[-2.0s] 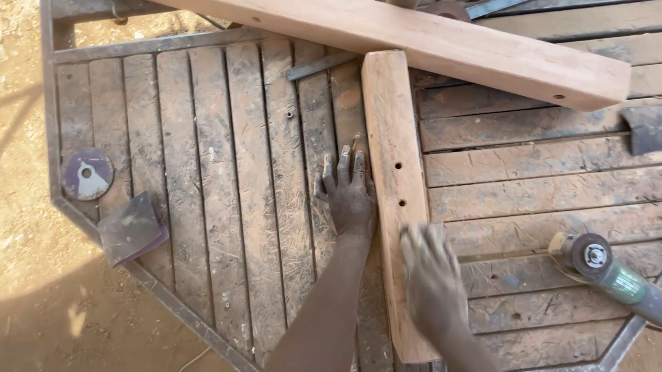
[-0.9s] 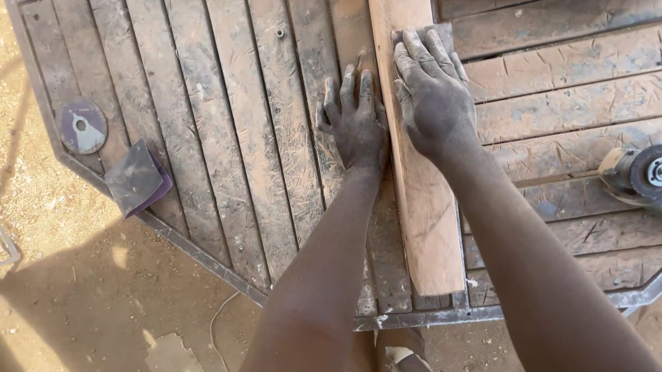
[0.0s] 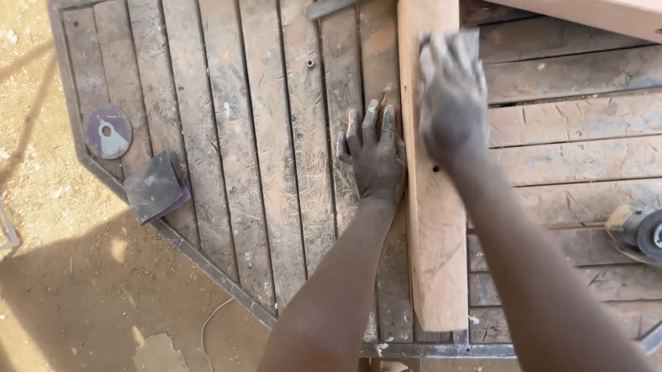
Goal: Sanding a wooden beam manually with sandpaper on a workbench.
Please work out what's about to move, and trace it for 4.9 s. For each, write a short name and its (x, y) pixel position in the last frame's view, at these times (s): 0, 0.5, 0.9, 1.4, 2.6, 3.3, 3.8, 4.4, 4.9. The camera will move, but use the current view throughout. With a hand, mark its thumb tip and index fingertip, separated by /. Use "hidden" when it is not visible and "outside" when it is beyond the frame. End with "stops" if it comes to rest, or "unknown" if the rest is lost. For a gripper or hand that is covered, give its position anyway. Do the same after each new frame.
short wooden beam with drilled holes: (434, 160) (434, 160) (434, 160) (434, 160) (434, 160) (434, 160) (434, 160) (434, 160) (436, 192)
worn gray folded sandpaper: (453, 48) (448, 164) (425, 26) (432, 179) (456, 226) (476, 236) (431, 78) (442, 99) (462, 194)
left hand: (392, 128)/(387, 102) (393, 128)/(386, 97) (396, 128)/(388, 100) (388, 131)/(387, 104) (395, 127)/(391, 103) (393, 124)/(389, 92) (395, 130)/(380, 98) (394, 133)/(387, 107) (417, 271)/(414, 252)
right hand: (425, 94)/(421, 55) (427, 198)/(425, 165) (405, 59)/(403, 6) (424, 203)/(422, 171) (449, 254)/(445, 219) (467, 238)/(467, 219) (422, 132)/(408, 86) (407, 159)/(414, 109) (440, 216)/(461, 181)

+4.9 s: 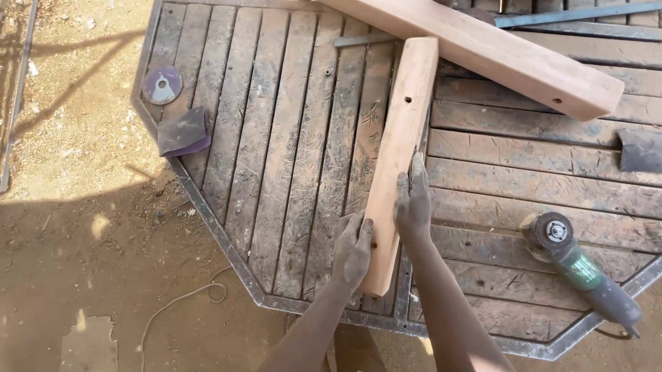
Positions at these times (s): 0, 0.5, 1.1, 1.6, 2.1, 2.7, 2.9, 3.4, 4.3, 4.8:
worn gray folded sandpaper: (416, 170) (403, 254) (425, 143) (440, 90) (416, 275) (380, 259) (381, 231) (384, 188) (392, 232) (407, 220)
left hand: (373, 224)/(375, 215) (389, 175)/(382, 170) (389, 178)/(381, 169) (392, 176)/(384, 167) (420, 190)/(384, 168) (352, 233)/(367, 207) (359, 239)/(366, 213) (348, 291)/(359, 235) (353, 287)/(361, 228) (354, 286)/(365, 229)
right hand: (398, 184)/(417, 162) (389, 272)/(401, 243) (419, 157)/(425, 133) (431, 109)/(435, 81) (424, 309)/(428, 282) (369, 282)/(367, 256) (373, 262)/(365, 234) (359, 211)/(371, 182) (379, 247)/(385, 223) (386, 252)/(394, 229)

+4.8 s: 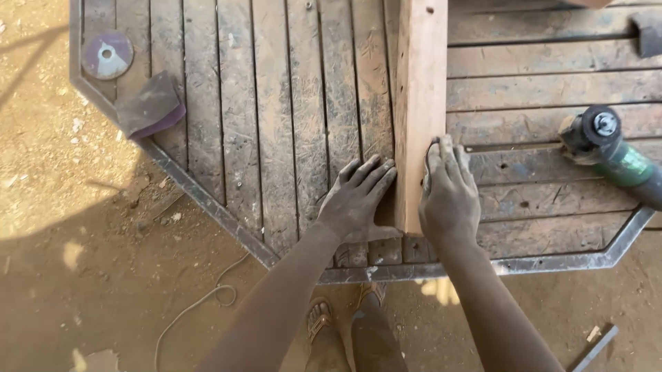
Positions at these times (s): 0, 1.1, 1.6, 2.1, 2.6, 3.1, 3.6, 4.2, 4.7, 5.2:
worn gray folded sandpaper: (445, 150) (440, 150) (443, 221) (429, 189) (413, 186) (413, 95) (436, 69) (409, 150) (433, 132) (437, 112)
left hand: (397, 242)/(394, 175) (398, 241)/(388, 177) (393, 240)/(389, 180) (395, 241)/(391, 181) (392, 242)/(388, 181) (396, 243)/(389, 177) (396, 243)/(390, 180) (395, 242)/(387, 176) (397, 239)/(391, 180) (379, 192)/(382, 171)
right hand: (426, 193)/(431, 164) (430, 196)/(428, 164) (432, 242)/(431, 212) (407, 214)/(406, 186) (393, 217)/(391, 186) (391, 126)/(400, 95) (420, 106)/(417, 81) (400, 180)/(400, 152) (422, 163)/(425, 136) (431, 139)/(432, 111)

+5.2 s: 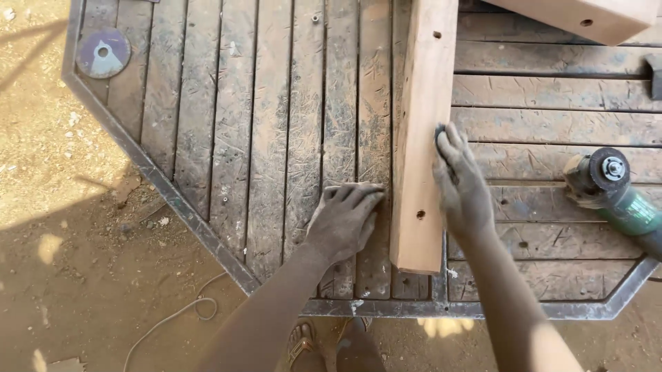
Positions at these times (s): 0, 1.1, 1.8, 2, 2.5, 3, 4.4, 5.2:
worn gray folded sandpaper: (445, 139) (474, 184) (464, 224) (459, 214) (457, 204) (435, 232) (456, 54) outside
left hand: (376, 217)/(381, 194) (386, 125)/(363, 114) (388, 125)/(364, 116) (386, 125)/(366, 117) (393, 124)/(368, 113) (401, 118)/(369, 106) (412, 56)/(380, 37) (413, 56)/(383, 34)
right hand: (436, 168)/(440, 138) (455, 230)/(447, 183) (437, 263)/(432, 222) (448, 251)/(433, 207) (438, 251)/(428, 206) (419, 264)/(408, 227) (419, 80)/(426, 48) (440, 11)/outside

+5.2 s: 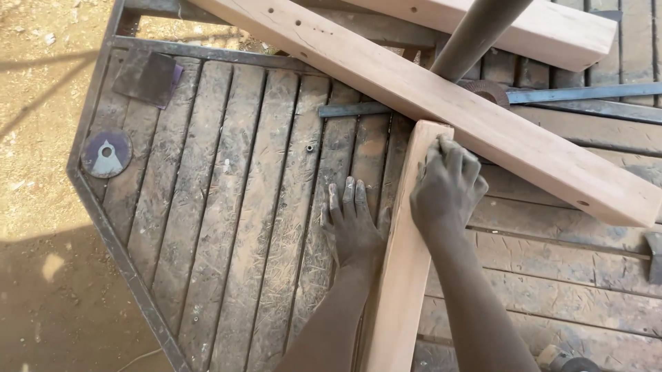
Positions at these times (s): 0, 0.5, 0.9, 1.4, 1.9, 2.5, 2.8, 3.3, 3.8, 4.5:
worn gray folded sandpaper: (443, 153) (447, 147) (453, 146) (441, 127) (444, 158) (440, 163) (420, 238) (422, 256) (429, 201) (404, 336)
right hand: (421, 178)/(432, 158) (419, 176)/(428, 150) (428, 181)/(430, 155) (407, 162)/(411, 135) (405, 191)/(407, 161) (408, 182)/(403, 151) (381, 267)/(383, 233) (382, 285)/(389, 247) (400, 238)/(395, 208) (418, 362)/(438, 355)

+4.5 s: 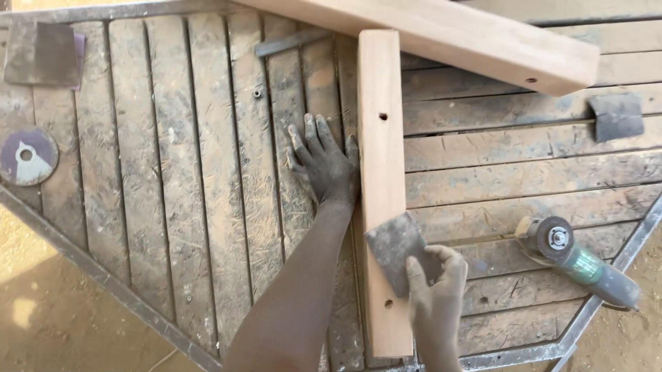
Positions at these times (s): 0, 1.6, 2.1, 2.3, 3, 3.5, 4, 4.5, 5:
worn gray folded sandpaper: (398, 250) (474, 103) (474, 103) (474, 103) (472, 100) (481, 102) (460, 140) (467, 139) (457, 129)
dark gray folded sandpaper: (617, 117) hidden (407, 194) (421, 192) (510, 138) stops
right hand: (415, 260)/(431, 248) (511, 80)/(512, 73) (425, 182)/(421, 177) (409, 211)/(419, 176) (462, 119)/(500, 91) (497, 101)/(507, 74) (472, 143)/(480, 119) (479, 157)/(483, 131) (465, 150)/(464, 127)

